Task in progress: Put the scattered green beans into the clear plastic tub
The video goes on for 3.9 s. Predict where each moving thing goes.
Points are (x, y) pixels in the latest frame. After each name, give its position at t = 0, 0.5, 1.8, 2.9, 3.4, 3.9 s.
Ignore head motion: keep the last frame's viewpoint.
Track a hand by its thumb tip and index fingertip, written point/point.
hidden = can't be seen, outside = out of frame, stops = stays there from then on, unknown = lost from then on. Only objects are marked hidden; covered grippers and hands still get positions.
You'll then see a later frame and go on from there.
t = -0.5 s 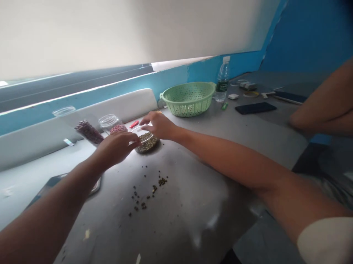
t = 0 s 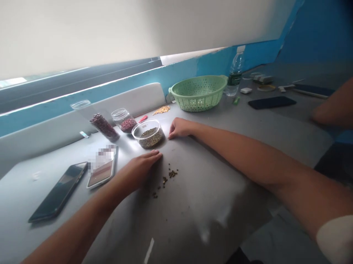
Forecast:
loose green mung beans: (167, 178) (167, 178) (165, 186) (164, 185) (164, 185) (164, 189)
left hand: (151, 163)/(163, 154) (144, 198)/(162, 178) (142, 213)/(161, 199) unknown
right hand: (169, 139)/(170, 138) (148, 142)/(144, 136) (174, 181)/(171, 182) (162, 174)/(162, 170) unknown

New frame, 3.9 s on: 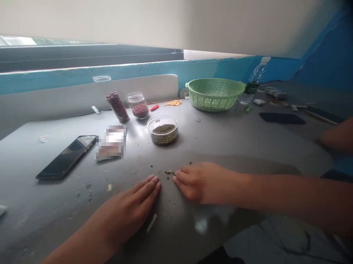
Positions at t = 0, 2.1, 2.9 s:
left hand: (143, 196)/(166, 185) (143, 199)/(171, 189) (145, 180)/(154, 183)
right hand: (186, 187)/(182, 188) (193, 177)/(187, 172) (162, 118)/(161, 120)

